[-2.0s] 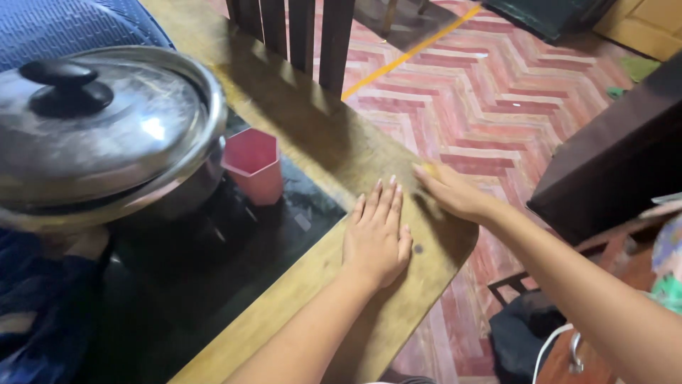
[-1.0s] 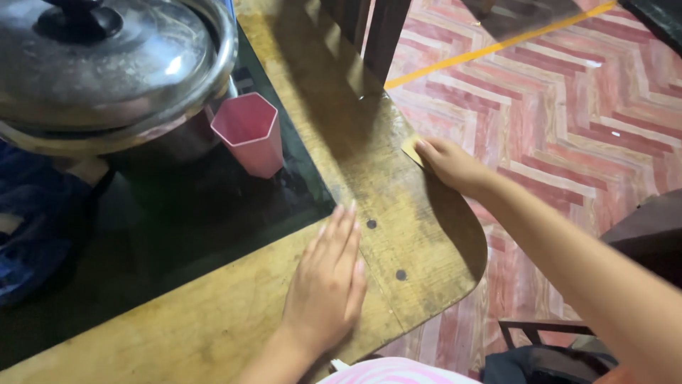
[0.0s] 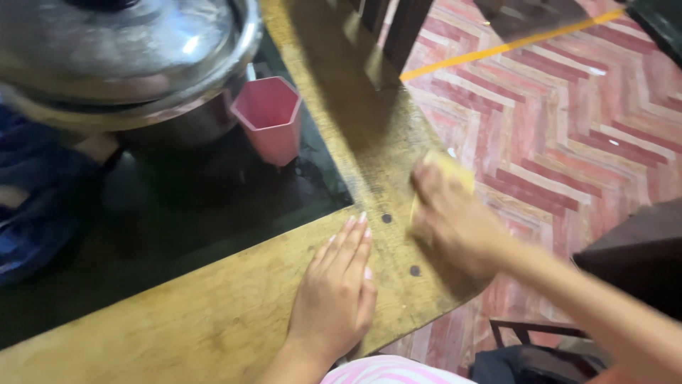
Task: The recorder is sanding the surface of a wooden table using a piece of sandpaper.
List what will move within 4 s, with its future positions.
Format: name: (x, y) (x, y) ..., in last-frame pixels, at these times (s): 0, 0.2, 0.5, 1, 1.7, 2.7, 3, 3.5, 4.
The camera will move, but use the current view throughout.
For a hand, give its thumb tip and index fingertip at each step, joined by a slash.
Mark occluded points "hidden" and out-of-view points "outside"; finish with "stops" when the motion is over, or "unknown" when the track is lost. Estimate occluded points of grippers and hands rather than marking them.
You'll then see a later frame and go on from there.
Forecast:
yellow sandpaper piece: (443, 187) (422, 133) (457, 179) (256, 359) outside outside outside outside outside
left hand: (368, 273)/(367, 232) (376, 273)/(371, 233) (308, 325)/(301, 266) outside outside outside outside outside outside
right hand: (420, 222)/(413, 189) (383, 169)/(384, 138) (420, 211)/(415, 167) outside/(242, 313) outside outside outside outside outside

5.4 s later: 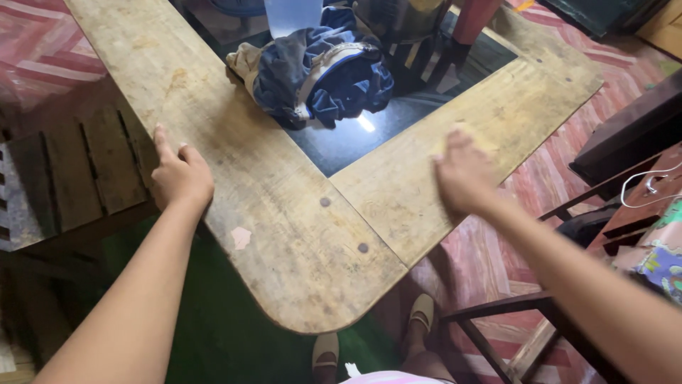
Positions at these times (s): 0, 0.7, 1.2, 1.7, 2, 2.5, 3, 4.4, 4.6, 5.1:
yellow sandpaper piece: (469, 151) (356, 195) (348, 208) (349, 231) (259, 178) (215, 201) (211, 208) (376, 201) (312, 240) (398, 155)
left hand: (187, 147)/(155, 125) (188, 147)/(157, 124) (189, 149)/(157, 126) (176, 149)/(139, 144) (163, 154)/(171, 167) (169, 150)/(172, 152) (166, 147)/(173, 153) (167, 141)/(182, 177) (169, 140)/(181, 177) (163, 146)/(178, 181)
right hand: (434, 160)/(449, 134) (336, 226)/(333, 191) (323, 239)/(326, 193) (336, 282)/(344, 236) (256, 233)/(250, 199) (249, 228)/(218, 200) (216, 216)/(228, 185) (357, 240)/(352, 197) (312, 287)/(305, 228) (378, 203)/(371, 169)

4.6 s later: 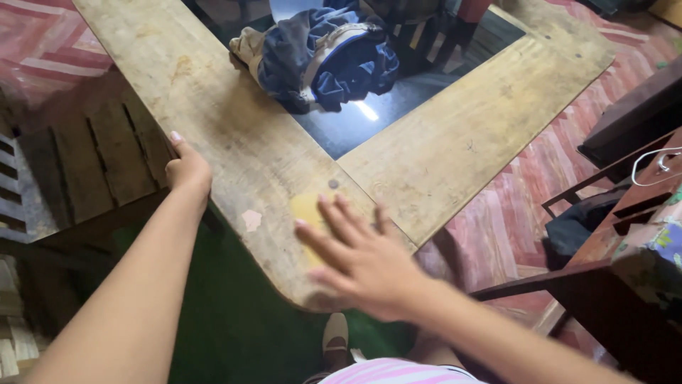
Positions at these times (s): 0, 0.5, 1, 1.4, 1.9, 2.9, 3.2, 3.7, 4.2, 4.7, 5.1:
yellow sandpaper piece: (318, 224) (401, 140) (427, 132) (314, 200) (472, 86) (473, 98) (478, 125) (482, 90) (550, 54) (459, 161) (555, 99)
left hand: (174, 131)/(186, 169) (168, 138)/(183, 172) (171, 136)/(184, 171) (173, 139)/(182, 174) (193, 157)/(196, 185) (194, 242)/(192, 291) (172, 270)/(176, 306) (177, 277)/(183, 302) (204, 248)/(203, 289) (195, 248)/(195, 295) (210, 243)/(205, 285)
right hand: (319, 269)/(311, 213) (382, 188)/(374, 155) (411, 177)/(404, 144) (321, 240)/(310, 200) (456, 118)/(448, 97) (473, 138)/(460, 123) (486, 156)/(466, 121) (479, 130)/(467, 103) (538, 70)/(533, 48) (478, 196)/(449, 164) (553, 130)/(533, 106)

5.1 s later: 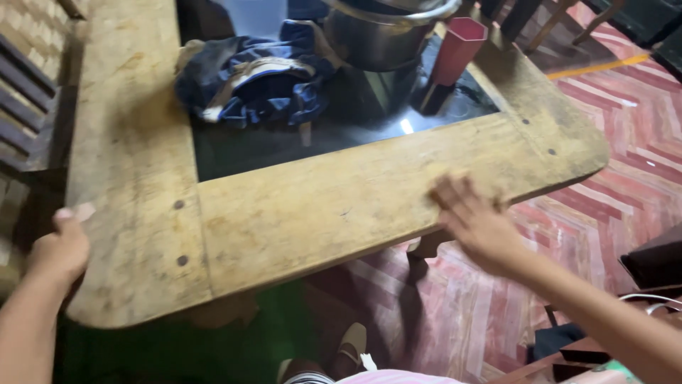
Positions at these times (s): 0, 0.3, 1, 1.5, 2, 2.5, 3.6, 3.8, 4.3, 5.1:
yellow sandpaper piece: (453, 187) (257, 242) (147, 272) (184, 269) (105, 279) (153, 266) (246, 247) (338, 219) (292, 237) (478, 183)
left hand: (65, 210)/(62, 245) (67, 209)/(72, 242) (80, 200)/(98, 221) (50, 213)/(74, 238) (62, 207)/(84, 234) (63, 217)/(81, 239) (62, 220)/(72, 243) (63, 219)/(74, 243) (54, 220)/(72, 245) (64, 218)/(75, 254)
right hand: (440, 220)/(428, 187) (243, 310)/(237, 252) (163, 318)/(112, 276) (191, 311)/(148, 269) (113, 342)/(74, 279) (157, 325)/(129, 276) (247, 299)/(223, 249) (338, 263)/(315, 221) (279, 285)/(265, 237) (455, 220)/(467, 172)

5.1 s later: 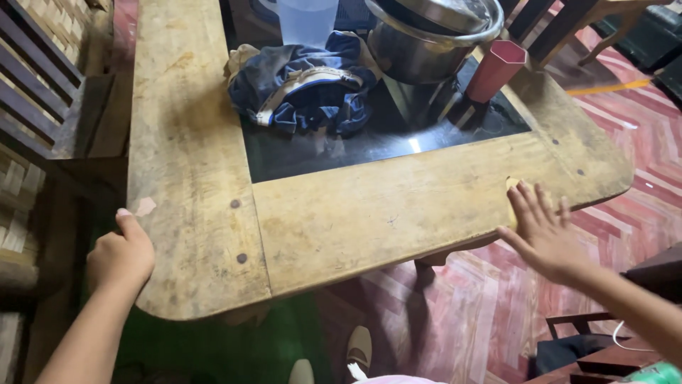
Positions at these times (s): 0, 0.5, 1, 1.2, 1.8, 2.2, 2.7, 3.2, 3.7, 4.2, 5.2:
yellow sandpaper piece: (522, 199) (464, 194) (406, 188) (308, 226) (243, 223) (193, 220) (180, 160) (381, 202) (151, 245) (175, 228) (216, 196)
left hand: (123, 212)/(125, 247) (118, 213)/(117, 249) (106, 216)/(108, 250) (108, 215)/(111, 251) (128, 210)/(126, 251) (108, 211)/(150, 219) (146, 158)/(128, 123) (181, 165)/(180, 129) (190, 143)/(180, 111) (170, 145)/(161, 111) (200, 144)/(189, 113)
right hand: (497, 233)/(511, 188) (456, 233)/(465, 192) (368, 221)/(395, 172) (284, 277)/(298, 207) (447, 196)/(475, 162) (175, 286)/(181, 221) (155, 195)/(168, 159) (344, 197)/(373, 184) (128, 279)/(155, 228) (311, 235)/(330, 207) (203, 227)/(216, 188)

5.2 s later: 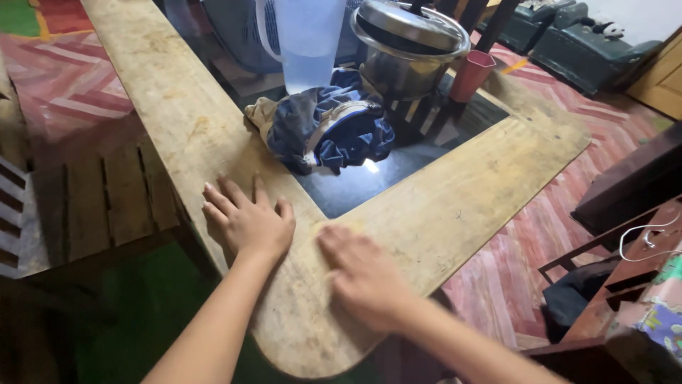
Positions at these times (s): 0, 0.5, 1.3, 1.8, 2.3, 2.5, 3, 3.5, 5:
yellow sandpaper piece: (339, 239) (386, 204) (344, 230) (305, 213) (416, 224) (351, 239) (294, 289) (227, 224) (198, 205)
left hand: (280, 200)/(255, 175) (280, 200)/(252, 174) (282, 204)/(258, 178) (271, 215)/(260, 188) (254, 248)/(230, 218) (224, 233)/(198, 226) (207, 237)/(207, 240) (204, 234)/(218, 233) (209, 241)/(223, 237)
right hand: (341, 270)/(331, 232) (366, 222)/(380, 188) (324, 271)/(327, 226) (283, 248)/(289, 211) (395, 254)/(390, 221) (323, 286)/(337, 234) (280, 361)/(277, 298) (212, 260)/(211, 231) (201, 234)/(189, 215)

